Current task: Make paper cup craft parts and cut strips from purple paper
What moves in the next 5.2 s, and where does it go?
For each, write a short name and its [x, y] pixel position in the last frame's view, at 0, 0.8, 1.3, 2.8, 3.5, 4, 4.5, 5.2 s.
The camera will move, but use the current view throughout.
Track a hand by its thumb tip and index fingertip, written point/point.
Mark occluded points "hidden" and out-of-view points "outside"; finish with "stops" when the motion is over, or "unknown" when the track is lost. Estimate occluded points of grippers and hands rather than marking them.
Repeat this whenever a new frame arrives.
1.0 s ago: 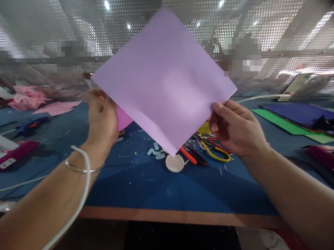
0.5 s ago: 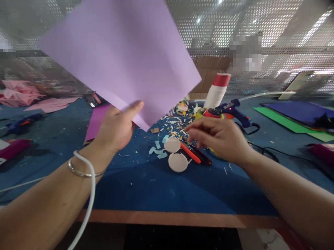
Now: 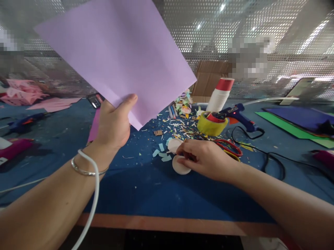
light purple paper sheet: [123, 59] [126, 62] [124, 64] [85, 92] [121, 133] [93, 121] [147, 132] [184, 166]
scissors with yellow and red handles: [225, 147] [225, 147] hidden [233, 188] [215, 202] [214, 205] [233, 166] [241, 167]
white round paper cup bottom: [181, 165] [180, 164] [179, 158] [179, 158] [179, 158] [179, 158] [179, 158] hidden
left hand: [141, 94]/[135, 91] [142, 96]/[136, 91] [141, 95]/[136, 91] [154, 134]/[143, 128] [158, 139]/[157, 137] [150, 136]/[153, 138] [144, 160]/[134, 163] [150, 176]/[145, 150]
right hand: [181, 158]/[179, 157] [178, 152]/[178, 153] [189, 139]/[189, 142] [216, 185]/[205, 173] [205, 167]/[189, 180] [217, 190]/[179, 195] [231, 163]/[229, 155] [234, 206]/[216, 197]

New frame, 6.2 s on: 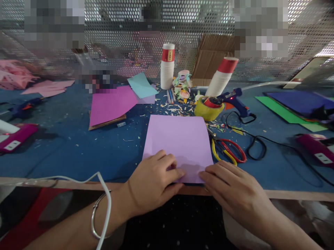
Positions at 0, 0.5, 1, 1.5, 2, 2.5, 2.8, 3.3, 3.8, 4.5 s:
left hand: [182, 183]/[184, 175] [184, 175]/[178, 182] [167, 166]/[162, 173] [162, 165]/[148, 168] [162, 166]/[144, 168] [149, 164]/[158, 162] [159, 175]/[176, 174] [160, 181]/[188, 172] [174, 195]/[197, 172] [187, 191]/[190, 183]
right hand: [207, 178]/[200, 181] [204, 178]/[195, 187] [197, 170]/[199, 181] [197, 168]/[201, 179] [196, 167]/[201, 178] [196, 167]/[199, 177] [197, 167]/[201, 177] [209, 169]/[207, 174] [213, 169]/[214, 175] [214, 176]/[213, 166]

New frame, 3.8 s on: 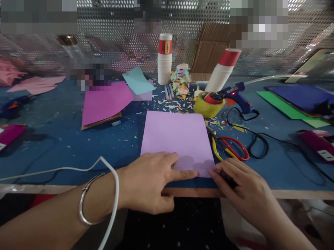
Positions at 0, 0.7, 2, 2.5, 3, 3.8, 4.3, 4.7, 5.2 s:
light purple paper sheet: [176, 142] [176, 143] [176, 144] [176, 142] [176, 143] [179, 140] [175, 119] [156, 123] [139, 117]
left hand: [173, 198]/[197, 173] [186, 193]/[189, 185] [117, 193]/[136, 174] [184, 209]/[191, 178] [183, 203]/[191, 178] [142, 164]/[149, 169] [137, 155]/[123, 126] [161, 180]/[162, 155] [155, 150]/[148, 150]
right hand: [213, 170]/[215, 177] [215, 177]/[214, 167] [208, 188]/[202, 178] [205, 188]/[198, 178] [222, 188]/[217, 179] [231, 172]/[229, 175] [239, 138]/[246, 139] [221, 126]/[223, 127] [226, 146]/[225, 146]

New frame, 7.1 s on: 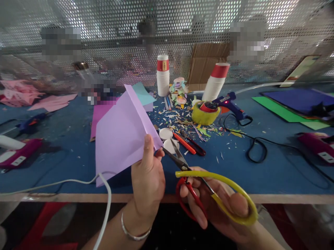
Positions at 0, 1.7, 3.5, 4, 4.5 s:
light purple paper sheet: [125, 135] hidden [125, 132] [124, 129] [130, 127]
scissors with yellow and red handles: [201, 186] [201, 198] [195, 192] [195, 194] [202, 196]
right hand: [247, 199]/[191, 181] [197, 187]/[188, 196] [195, 188]/[181, 185] [199, 193]/[180, 186] [204, 193]/[182, 189]

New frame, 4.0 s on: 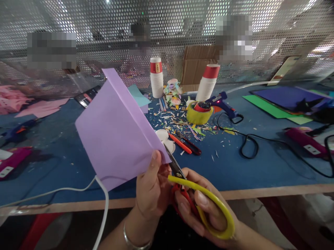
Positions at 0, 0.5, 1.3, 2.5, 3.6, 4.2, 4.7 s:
light purple paper sheet: [118, 133] [124, 131] [128, 133] [135, 141] [132, 133] [132, 135] [149, 132]
scissors with yellow and red handles: [192, 194] [198, 196] [201, 197] [204, 197] [201, 197] [223, 163] [210, 138]
left hand: [160, 150]/[166, 161] [161, 151]/[167, 157] [176, 158]/[178, 180] [179, 163]/[183, 191] [169, 150]/[169, 158] [154, 177]/[147, 190] [129, 171]/[125, 170]
right hand: [195, 193]/[176, 187] [199, 193]/[179, 190] [195, 187]/[182, 198] [193, 184]/[186, 205] [190, 190]/[183, 200] [201, 155]/[203, 156] [196, 144]/[201, 134]

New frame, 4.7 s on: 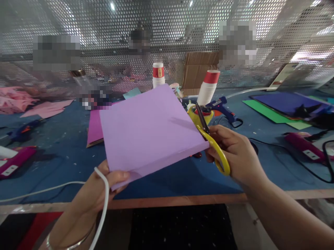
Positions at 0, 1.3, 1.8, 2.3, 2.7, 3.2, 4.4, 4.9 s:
light purple paper sheet: [151, 134] [153, 88] [136, 88] [132, 99] [135, 97] [138, 99] [141, 96] [146, 96]
scissors with yellow and red handles: [210, 141] [202, 114] [193, 123] [188, 135] [187, 142] [188, 146] stops
left hand: [132, 172]/[127, 170] [134, 117]/[133, 116] [158, 110]/[154, 112] [145, 112]/[142, 114] [148, 115]/[145, 116] [150, 119]/[148, 118] [154, 121]/[152, 123] [156, 121]/[154, 122]
right hand: [196, 146]/[202, 137] [189, 110]/[195, 109] [180, 122]/[187, 120] [177, 140]/[182, 125] [177, 145]/[179, 132] [183, 143]/[180, 138] [184, 144]/[182, 142] [183, 145]/[181, 142]

